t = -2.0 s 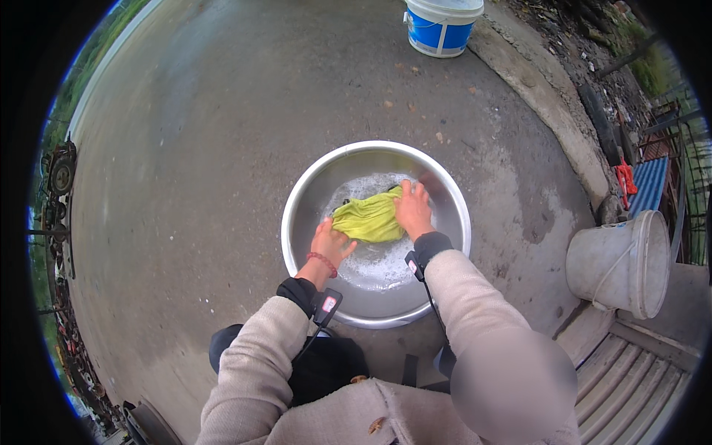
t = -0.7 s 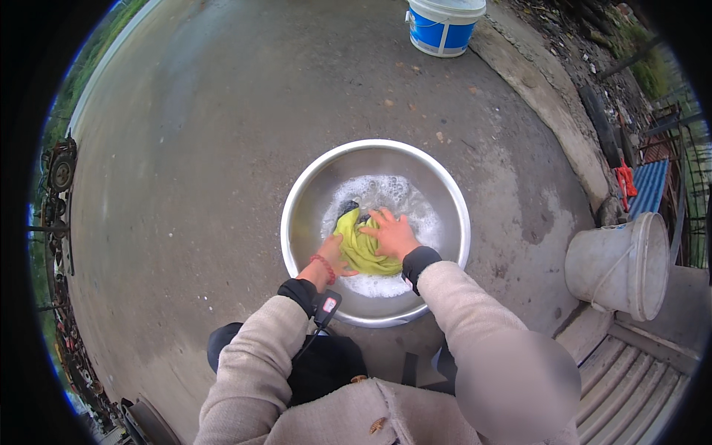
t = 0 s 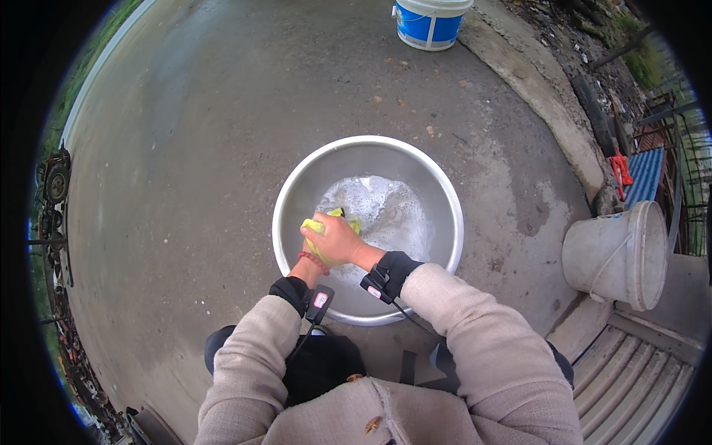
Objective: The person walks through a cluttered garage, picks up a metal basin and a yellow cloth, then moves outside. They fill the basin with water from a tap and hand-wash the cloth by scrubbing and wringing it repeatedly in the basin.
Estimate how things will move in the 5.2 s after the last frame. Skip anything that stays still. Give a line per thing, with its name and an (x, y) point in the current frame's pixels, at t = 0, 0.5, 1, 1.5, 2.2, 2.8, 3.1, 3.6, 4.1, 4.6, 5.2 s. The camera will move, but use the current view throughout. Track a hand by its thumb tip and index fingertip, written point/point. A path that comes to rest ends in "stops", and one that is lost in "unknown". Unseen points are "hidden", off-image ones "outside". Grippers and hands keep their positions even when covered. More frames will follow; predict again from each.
yellow and dark gray cloth: (320, 227) (343, 226) (336, 233) (346, 230) (326, 218) (365, 211) (357, 238) (366, 227) (326, 238) (344, 221) (323, 224)
left hand: (310, 223)/(325, 219) (329, 224)/(333, 235) (327, 219)/(343, 216) (331, 222)/(335, 228) (318, 215)/(334, 215) (336, 226)/(320, 219) (337, 228)/(332, 231) (323, 226)/(329, 237) (314, 226)/(335, 232) (329, 212)/(343, 206) (316, 216)/(335, 217)
right hand: (306, 235)/(314, 231) (356, 239)/(365, 220) (330, 216)/(342, 215) (368, 248)/(363, 235) (310, 231)/(317, 230) (385, 215)/(386, 195) (372, 230)/(362, 201) (374, 235)/(375, 214) (312, 254)/(319, 246) (341, 184)/(349, 192) (317, 226)/(318, 234)

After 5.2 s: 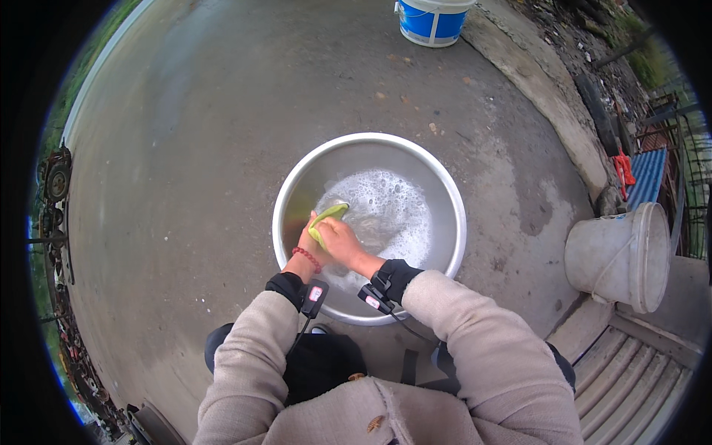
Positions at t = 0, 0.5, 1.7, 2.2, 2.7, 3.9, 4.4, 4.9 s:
yellow and dark gray cloth: (324, 222) (355, 219) (367, 214) (352, 230) (370, 232) (358, 200) (366, 227) (312, 232)
left hand: (317, 214)/(337, 215) (336, 204)/(351, 201) (328, 220)/(329, 229) (335, 229)/(338, 235) (333, 230)/(332, 238) (324, 228)/(324, 220) (342, 276)/(342, 272) (306, 218)/(328, 223)
right hand: (318, 225)/(319, 232) (373, 187)/(382, 188) (388, 204)/(395, 187) (364, 231)/(356, 206) (382, 223)/(391, 197) (394, 214)/(391, 199) (392, 218)/(396, 192) (301, 247)/(301, 237)

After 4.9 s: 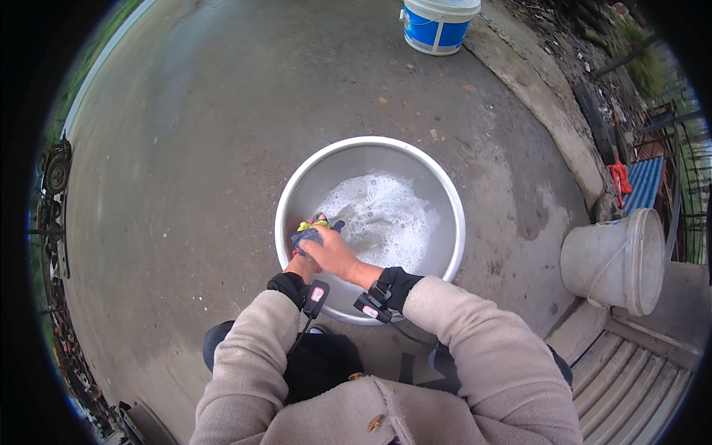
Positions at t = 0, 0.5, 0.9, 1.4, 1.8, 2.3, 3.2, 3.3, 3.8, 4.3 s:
yellow and dark gray cloth: (314, 233) (362, 210) (326, 233) (352, 222) (360, 214) (355, 226) (346, 224) (352, 216) (361, 228) (345, 236)
left hand: (307, 219)/(329, 224) (335, 218)/(335, 220) (314, 217)/(338, 225) (331, 206)/(343, 208) (328, 231)/(319, 224) (331, 230)/(324, 233) (337, 224)/(342, 214) (336, 225)/(337, 210) (342, 252)/(336, 239) (330, 221)/(336, 234)
right hand: (303, 246)/(303, 237) (398, 189)/(410, 175) (318, 251)/(321, 241) (360, 202)/(373, 204) (395, 210)/(399, 201) (384, 234)/(385, 219) (352, 197)/(361, 190) (369, 191)/(383, 174) (384, 229)/(368, 212) (350, 235)/(354, 224)

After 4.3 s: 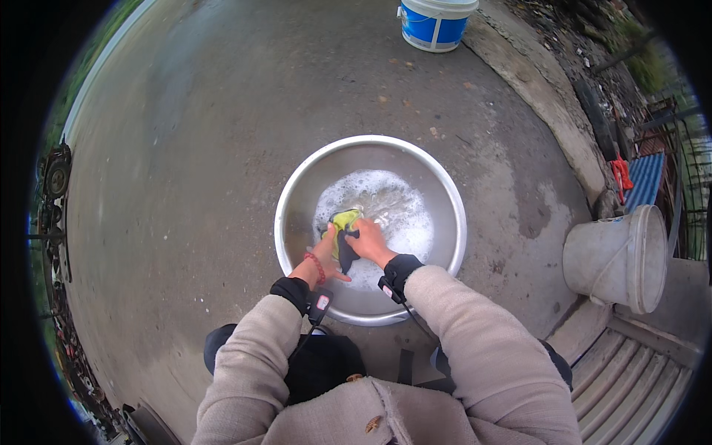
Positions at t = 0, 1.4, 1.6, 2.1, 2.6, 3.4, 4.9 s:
yellow and dark gray cloth: (345, 236) (348, 237) (354, 212) (324, 228) (357, 213) (326, 232) (317, 236)
left hand: (330, 221)/(336, 234) (336, 219)/(348, 220) (334, 213)/(337, 211) (310, 213)/(334, 217) (321, 213)/(329, 218) (312, 215)/(336, 216) (313, 213)/(325, 222)
right hand: (351, 235)/(355, 224) (340, 212)/(349, 216) (379, 200)/(384, 186) (306, 246)/(316, 246) (379, 190)/(390, 189) (324, 221)/(323, 225) (307, 241)/(309, 233)

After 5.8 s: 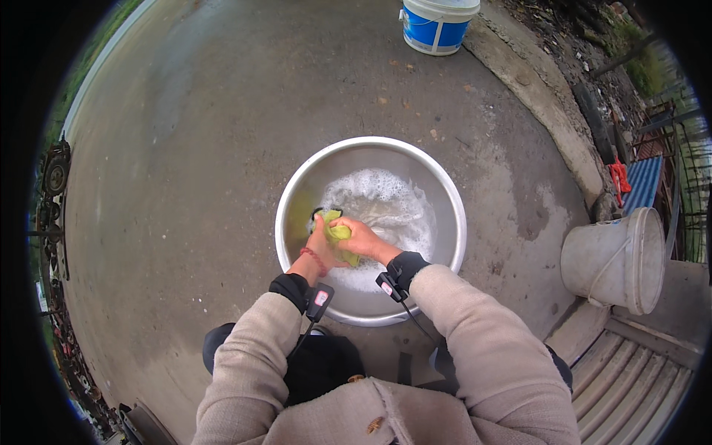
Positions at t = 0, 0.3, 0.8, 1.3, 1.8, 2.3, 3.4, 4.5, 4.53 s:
yellow and dark gray cloth: (337, 235) (320, 232) (354, 219) (320, 234) (355, 216) (357, 227) (363, 241) (324, 226) (327, 224)
left hand: (319, 214)/(342, 226) (329, 221)/(336, 221) (324, 216)/(333, 215) (320, 216)/(338, 216) (323, 214)/(328, 210) (322, 225)/(321, 228) (333, 228)/(330, 229) (324, 234)/(330, 235) (328, 229)/(334, 227)
right hand: (335, 244)/(332, 231) (304, 246)/(310, 244) (377, 202)/(388, 192) (314, 245)/(318, 235) (379, 201)/(390, 190) (403, 251)/(403, 241) (367, 225)/(360, 195) (305, 226)/(319, 223) (310, 219)/(326, 217)

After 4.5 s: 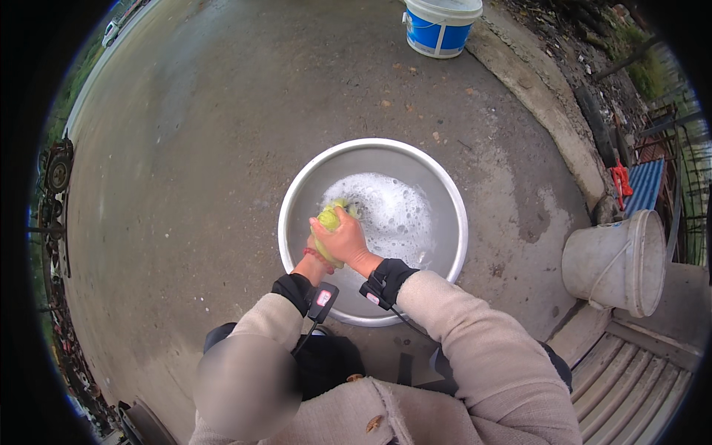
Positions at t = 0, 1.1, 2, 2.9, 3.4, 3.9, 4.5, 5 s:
yellow and dark gray cloth: (329, 225) (323, 228) (355, 237) (356, 233) (324, 237) (357, 223) (366, 222) (336, 199)
left hand: (330, 229)/(336, 227) (310, 209)/(336, 212) (341, 239)/(323, 229) (345, 236)/(337, 234) (315, 222)/(339, 228) (339, 211)/(352, 209) (336, 225)/(340, 234) (317, 214)/(326, 227)
right hand: (312, 219)/(328, 218) (310, 244)/(312, 228) (386, 239)/(368, 220) (385, 257)/(361, 244) (315, 248)/(321, 240) (366, 187)/(377, 181) (385, 234)/(380, 220) (355, 210)/(343, 198)

